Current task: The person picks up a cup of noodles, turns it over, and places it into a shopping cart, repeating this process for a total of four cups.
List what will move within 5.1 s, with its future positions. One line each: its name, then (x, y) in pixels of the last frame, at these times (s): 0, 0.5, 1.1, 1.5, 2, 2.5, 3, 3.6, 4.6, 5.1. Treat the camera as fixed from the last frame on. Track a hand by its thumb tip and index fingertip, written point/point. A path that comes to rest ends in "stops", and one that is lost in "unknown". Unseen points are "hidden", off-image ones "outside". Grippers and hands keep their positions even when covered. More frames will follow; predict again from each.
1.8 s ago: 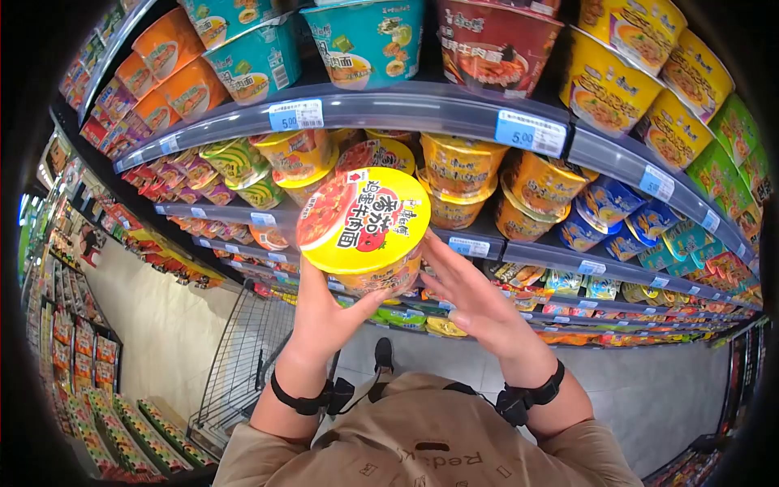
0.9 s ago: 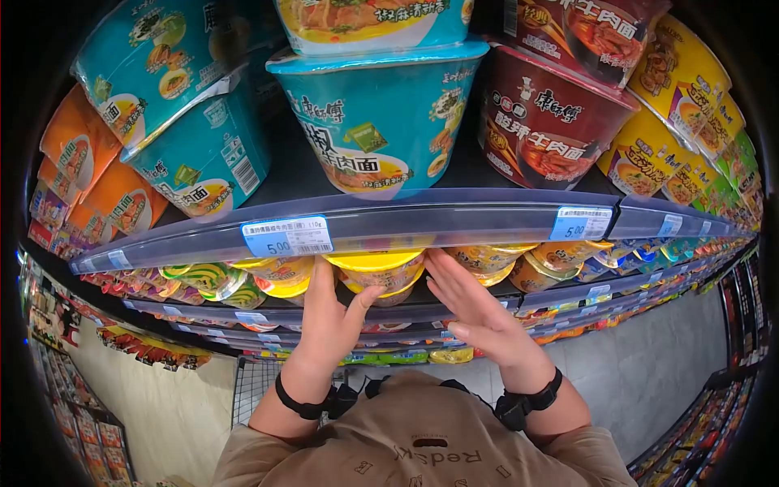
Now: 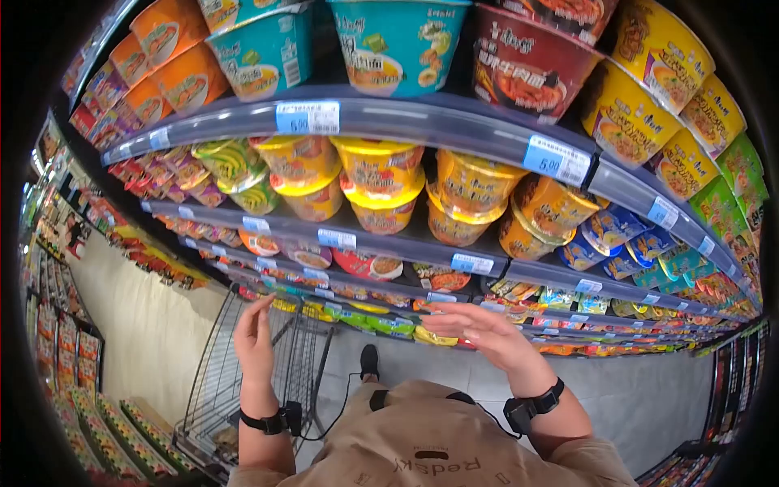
wire shopping cart: (253, 380) (253, 380) (258, 403) (272, 419) (310, 428) (337, 438) (346, 444) (344, 439) (323, 386) (323, 386)
left hand: (263, 313)/(269, 300) (271, 428)/(268, 420) (298, 443)/(294, 432) (326, 459)/(322, 450) (365, 477)/(362, 471) (388, 485)/(392, 480) (394, 477)/(400, 480) (400, 470)/(401, 469) (412, 451)/(400, 443) (474, 361)/(467, 336)
right hand: (469, 333)/(440, 303) (477, 392)/(452, 377) outside/(488, 486) outside (608, 481)/(598, 471) (633, 468)/(624, 459) (637, 468)/(628, 459) (628, 469)/(617, 460) (645, 439)/(636, 429) (636, 372)/(622, 340)

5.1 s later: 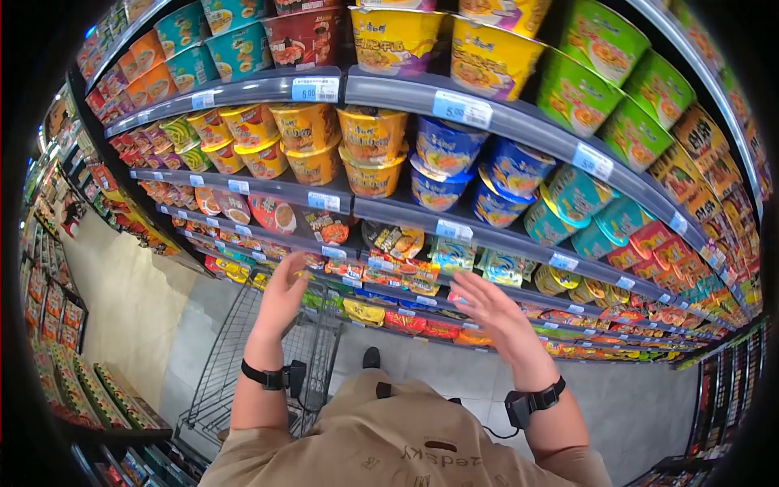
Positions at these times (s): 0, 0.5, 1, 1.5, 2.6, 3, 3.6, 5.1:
golden beef noodle cup: (372, 133) (369, 144) (368, 147) (361, 217) (219, 426) (248, 419) (296, 399) (303, 398)
left hand: (305, 276)/(303, 255) (345, 160)/(334, 123) (342, 172)/(330, 129) (348, 278)/(317, 224) (231, 464)/(201, 440) (250, 445)/(237, 431) (291, 409)/(299, 409) (252, 449)/(251, 440)
right hand: (480, 309)/(465, 273) (398, 186)/(414, 138) (404, 193)/(409, 137) (439, 269)/(418, 214) (248, 431)/(232, 406) (254, 408)/(256, 402) (296, 390)/(298, 392) (336, 355)/(332, 353)

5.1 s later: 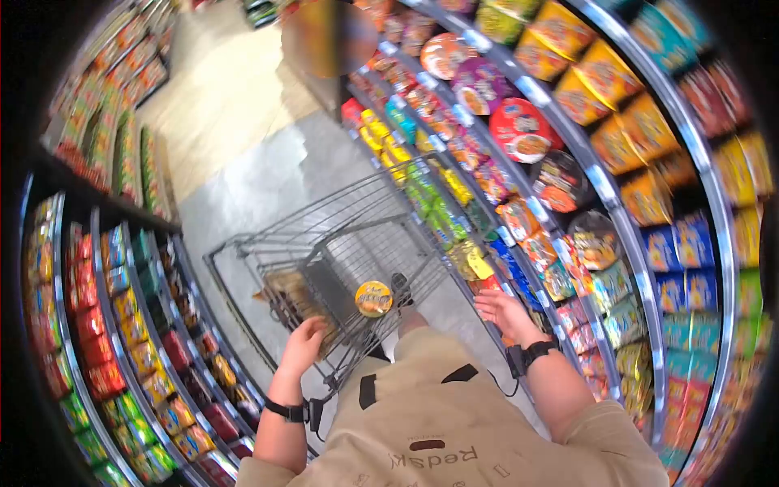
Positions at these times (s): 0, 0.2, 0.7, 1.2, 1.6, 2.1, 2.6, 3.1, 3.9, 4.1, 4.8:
blue seafood noodle cup: (694, 241) (694, 241) (694, 241) (694, 241) (694, 241) (694, 241) (690, 250) (698, 257) (629, 357) (602, 368) (366, 375)
left hand: (320, 332)/(322, 320) (333, 326)/(336, 312) (426, 308)/(431, 294) (546, 318)/(552, 302) (601, 309)/(609, 291) (679, 244)/(690, 227) (683, 234)/(691, 220) (684, 256)/(697, 226) (595, 394)/(618, 354) (565, 409)/(584, 369) (340, 427)/(313, 388)
right hand: (490, 298)/(480, 292) (522, 330)/(514, 321) (585, 378)/(579, 367) (618, 412)/(615, 398) (645, 389)/(641, 371) (687, 331)/(694, 303) (696, 297)/(700, 270) (697, 322)/(700, 292) (644, 402)/(643, 356) (627, 409)/(620, 362) (427, 397)/(401, 348)

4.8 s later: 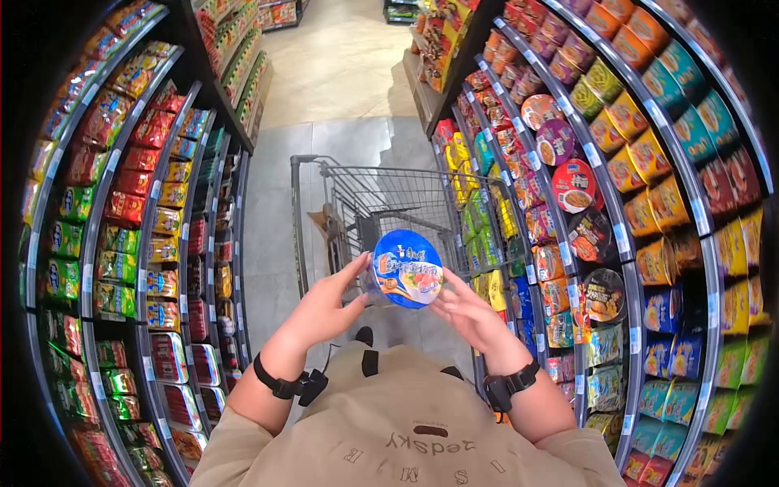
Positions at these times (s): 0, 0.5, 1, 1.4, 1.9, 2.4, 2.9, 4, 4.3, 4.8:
blue seafood noodle cup: (407, 269) (393, 260) (401, 271) (401, 274) (401, 267) stops
left hand: (363, 299)/(364, 252) (369, 259)/(370, 248) (390, 269)/(382, 266) (393, 274)/(379, 271) (395, 271)/(376, 263) (365, 261)/(367, 246) (386, 269)/(394, 257) (599, 381)/(609, 370) (643, 360)/(657, 352) (677, 343)/(688, 333)
right hand: (449, 302)/(439, 269) (425, 266)/(419, 251) (415, 258)/(408, 257) (412, 264)/(408, 263) (415, 256)/(413, 254) (460, 256)/(449, 252) (509, 355)/(502, 345) (581, 459)/(583, 449) (626, 441)/(634, 424) (671, 398)/(683, 379)

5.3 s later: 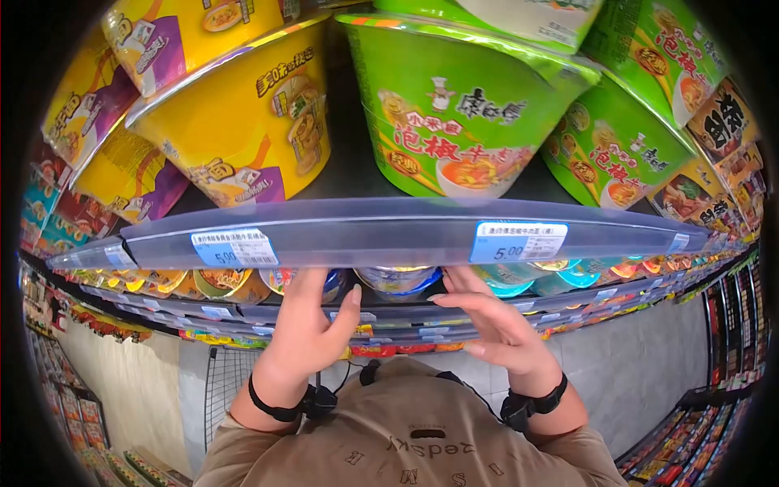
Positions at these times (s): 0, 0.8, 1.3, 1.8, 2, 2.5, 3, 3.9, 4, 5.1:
blue seafood noodle cup: (398, 279) (394, 436) outside outside outside outside (278, 474) stops
left hand: (354, 294)/(345, 249) (374, 480)/(336, 450) outside outside outside outside (284, 484)/(285, 481) outside outside (304, 462)/(299, 445)
right hand: (467, 352)/(436, 299) (505, 464)/(469, 460) outside outside outside outside (272, 475)/(274, 463) (256, 472)/(260, 463) (257, 476)/(260, 469) (464, 433)/(447, 419)

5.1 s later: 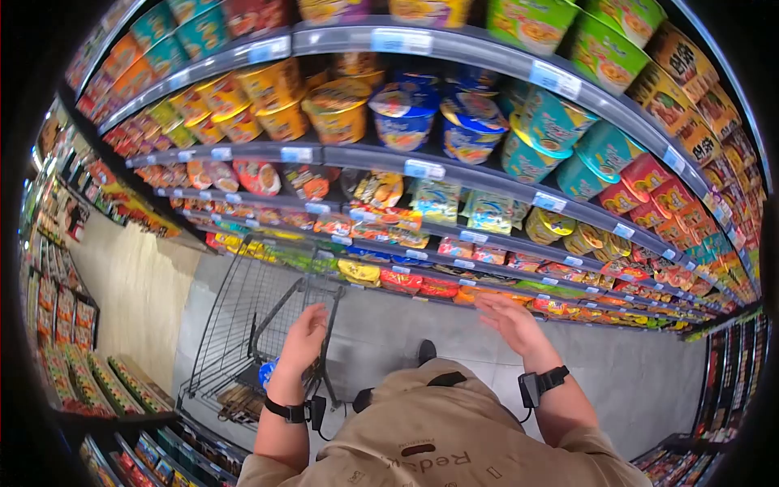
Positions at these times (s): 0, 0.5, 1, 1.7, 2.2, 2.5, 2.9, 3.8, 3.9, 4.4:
blue noodle cup with yellow-edged lid: (472, 125) (472, 125) (472, 125) (467, 139) (474, 136) (467, 182) (416, 220) (211, 399) (206, 398) (219, 361)
left hand: (321, 325)/(322, 306) (410, 230)/(410, 203) (439, 159)/(435, 126) (446, 153)/(435, 119) (444, 166)/(437, 122) (442, 226)/(429, 172) (402, 279)/(378, 220) (212, 434)/(192, 410) (214, 433)/(194, 410) (221, 386)/(210, 376)
right hand: (498, 306)/(483, 294) (537, 250)/(520, 231) (500, 184)/(490, 153) (501, 175)/(488, 151) (516, 202)/(500, 181) (523, 245)/(507, 231) (490, 261)/(466, 252) (218, 387)/(212, 365) (211, 385)/(207, 364) (219, 333)/(222, 330)

